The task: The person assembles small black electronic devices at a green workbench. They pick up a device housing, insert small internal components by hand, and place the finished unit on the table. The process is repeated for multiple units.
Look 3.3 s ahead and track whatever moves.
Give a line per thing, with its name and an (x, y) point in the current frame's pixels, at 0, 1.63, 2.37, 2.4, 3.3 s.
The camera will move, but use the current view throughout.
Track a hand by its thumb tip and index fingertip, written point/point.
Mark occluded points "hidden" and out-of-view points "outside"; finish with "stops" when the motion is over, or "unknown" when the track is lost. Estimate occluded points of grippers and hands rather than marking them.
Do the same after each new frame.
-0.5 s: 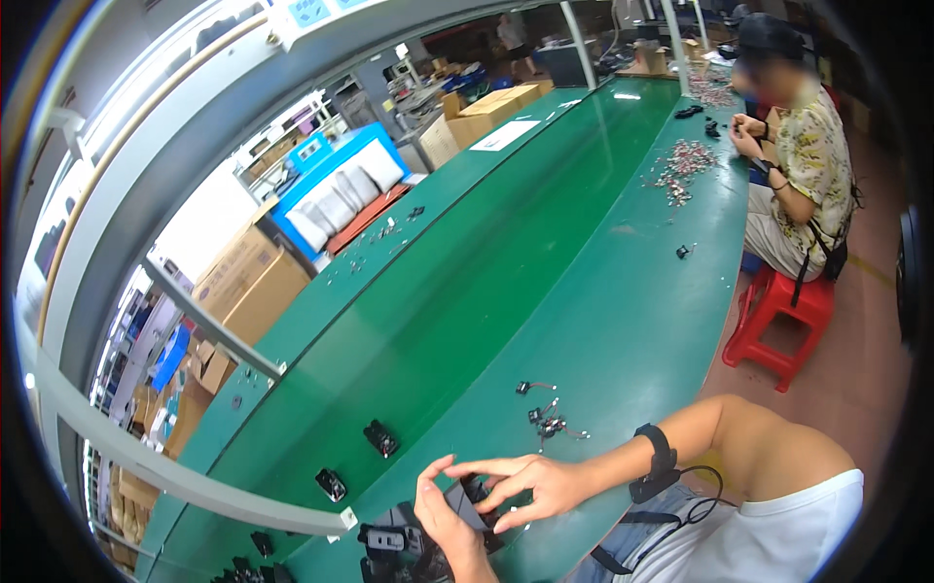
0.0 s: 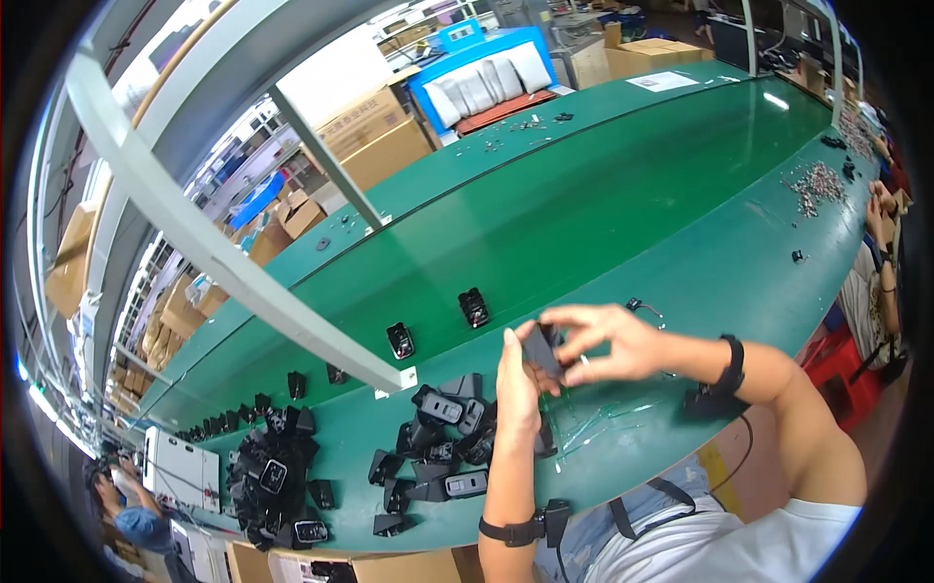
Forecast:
black plastic device housing: (543, 351) (572, 395) (586, 342) (587, 344) (599, 361)
small black wired component: (635, 305) (633, 302) (611, 335) (612, 337) (610, 356)
left hand: (507, 331)/(537, 323) (586, 414)/(578, 388) (609, 367)/(560, 320) (607, 368)/(560, 322) (622, 381)/(580, 338)
right hand: (572, 384)/(558, 362) (640, 306)/(621, 297) (618, 336)/(613, 329) (618, 340)/(613, 333) (624, 366)/(618, 358)

